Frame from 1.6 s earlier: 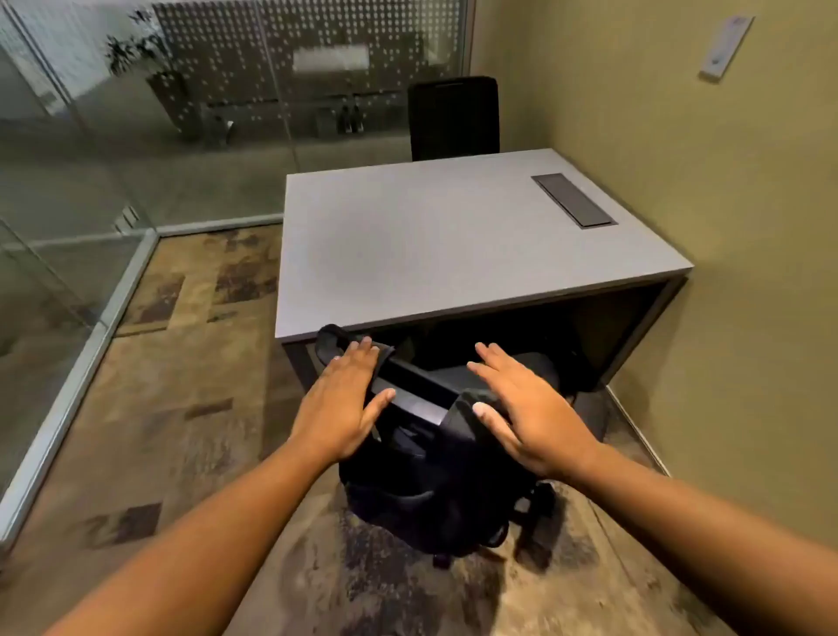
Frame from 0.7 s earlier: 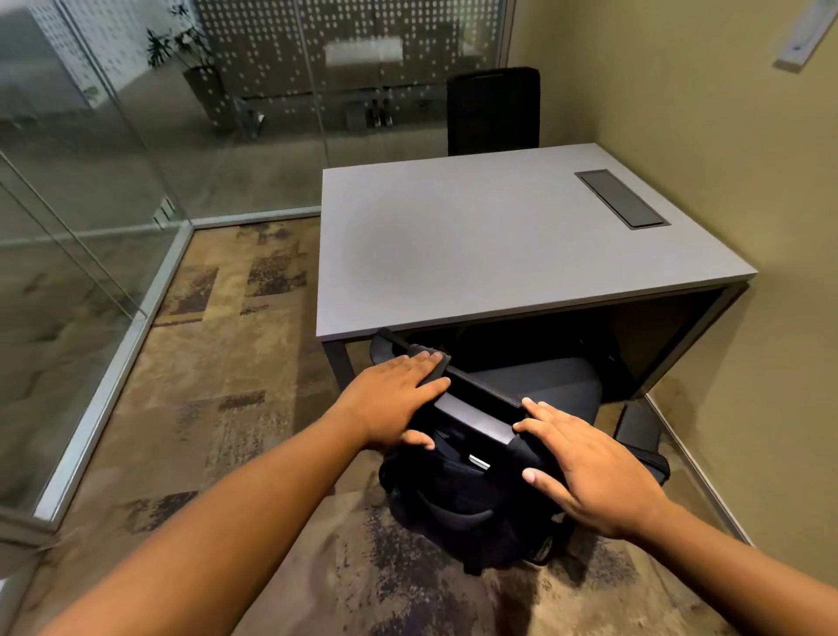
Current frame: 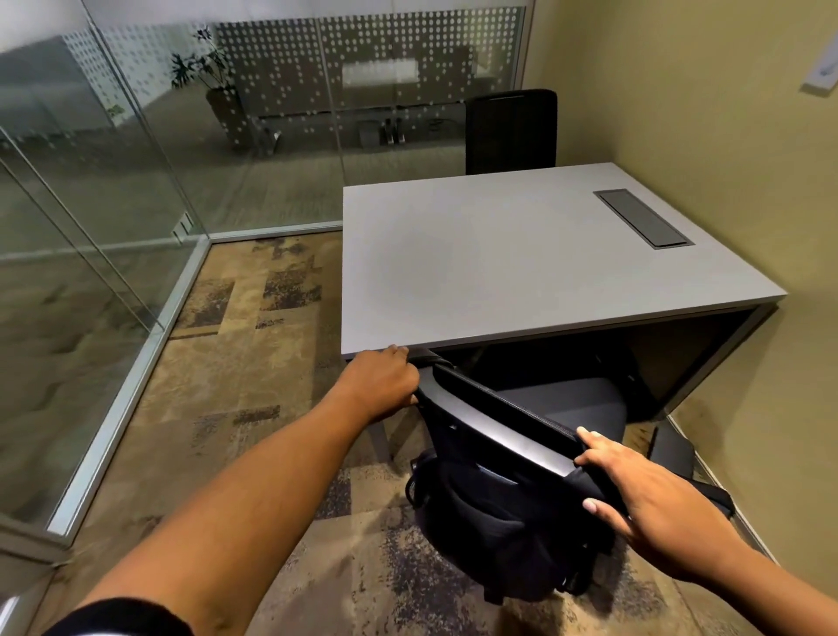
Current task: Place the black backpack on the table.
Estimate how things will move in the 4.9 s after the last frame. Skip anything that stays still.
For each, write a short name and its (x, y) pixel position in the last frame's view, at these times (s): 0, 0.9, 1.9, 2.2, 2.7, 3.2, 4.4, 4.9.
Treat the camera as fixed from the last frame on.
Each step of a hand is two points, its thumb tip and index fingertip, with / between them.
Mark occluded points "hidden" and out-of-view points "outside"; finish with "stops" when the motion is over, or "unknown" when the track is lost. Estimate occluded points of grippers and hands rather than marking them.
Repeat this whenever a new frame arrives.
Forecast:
black backpack: (500, 527) (517, 549) outside outside outside outside outside outside
black swivel office chair with armrests: (530, 430) (516, 432) (470, 423) stops
left hand: (415, 391)/(399, 368) (462, 488)/(474, 474) outside outside outside outside outside outside
right hand: (589, 504)/(574, 463) (582, 503)/(583, 477) outside outside outside outside outside outside

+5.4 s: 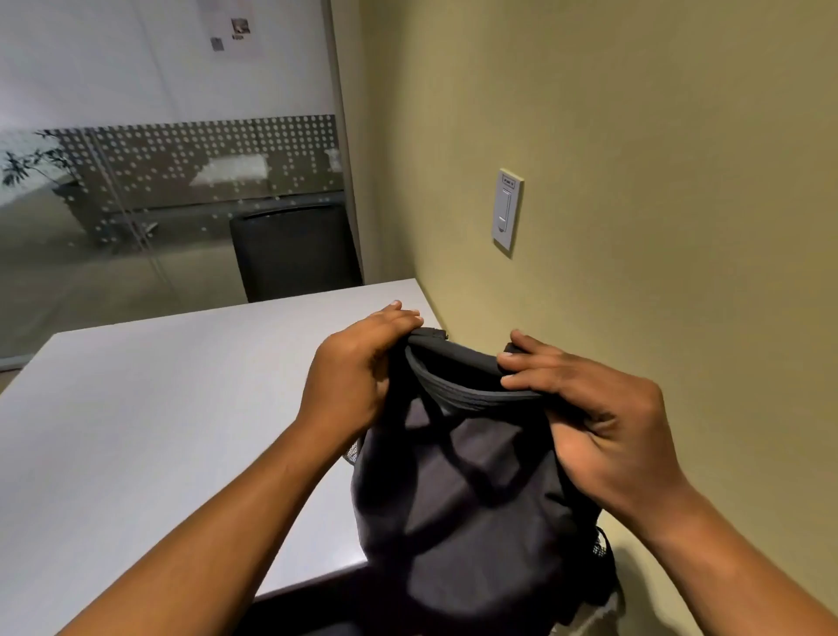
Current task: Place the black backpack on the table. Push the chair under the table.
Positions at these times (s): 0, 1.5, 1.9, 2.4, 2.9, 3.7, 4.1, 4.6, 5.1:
black backpack: (478, 485) (487, 379) (494, 377) (500, 373) (500, 373) (493, 365) (483, 359) stops
left hand: (392, 354)/(415, 315) (425, 426)/(411, 411) (444, 431)/(424, 410) (439, 411)/(424, 392) (438, 409)/(422, 390) (426, 428)/(406, 404) (418, 490)/(391, 456) (394, 608)/(356, 556) outside/(279, 624)
right hand: (545, 394)/(508, 379) (460, 399)/(467, 370) (473, 405)/(470, 373) (470, 397)/(466, 367) (470, 399)/(465, 371) (455, 421)/(458, 386) (457, 475)/(464, 431) (466, 598)/(467, 528) outside/(448, 598)

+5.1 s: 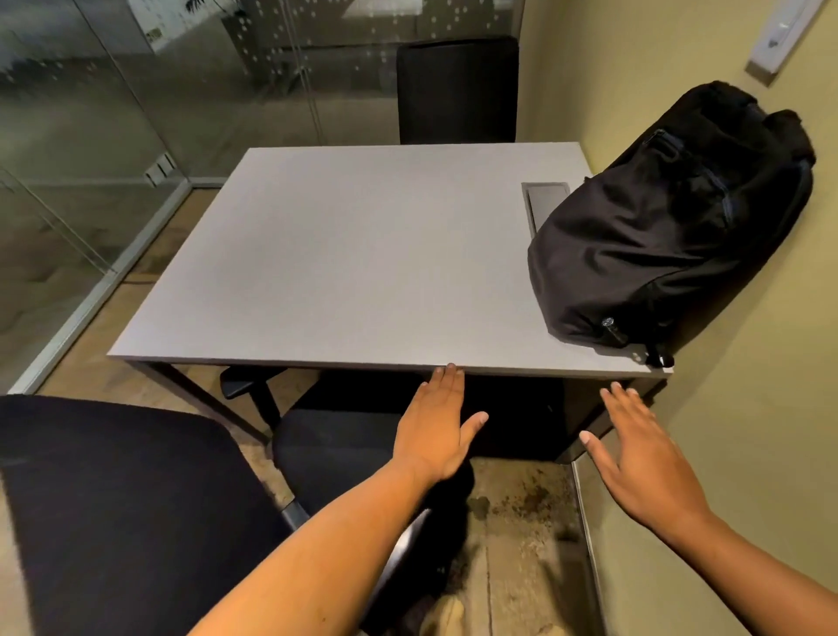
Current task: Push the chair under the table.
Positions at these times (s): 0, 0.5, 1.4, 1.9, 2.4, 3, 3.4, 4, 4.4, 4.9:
black swivel office chair with armrests: (268, 492) (268, 492) (268, 492) (282, 494) (289, 493) (323, 512) (337, 513) (357, 513) (347, 507) (351, 476)
left hand: (483, 409)/(459, 367) (437, 468)/(420, 408) outside/(115, 537) outside outside outside outside outside outside/(45, 609) (62, 618)/(72, 532)
right hand: (583, 432)/(603, 389) (540, 520)/(571, 466) outside outside outside/(7, 619) outside outside outside outside/(266, 620) (215, 635)/(282, 541)

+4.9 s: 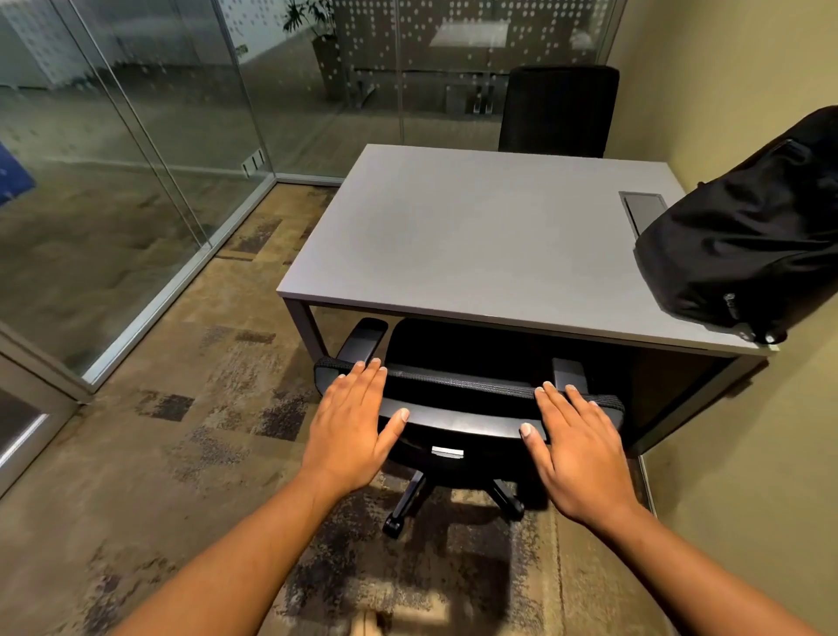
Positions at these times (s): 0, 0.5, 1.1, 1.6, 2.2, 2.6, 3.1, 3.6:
black swivel office chair with armrests: (465, 422) (448, 363) (455, 336) (475, 321) (482, 309) (483, 301) stops
left hand: (404, 407)/(383, 364) (410, 351)/(391, 318) (421, 326)/(408, 304) (438, 308)/(422, 285) (446, 288)/(429, 266) (447, 279)/(429, 258) stops
right hand: (527, 422)/(538, 387) (516, 364)/(529, 344) (526, 332)/(535, 319) (540, 310)/(546, 301) (543, 290)/(549, 283) (541, 284)/(547, 276) stops

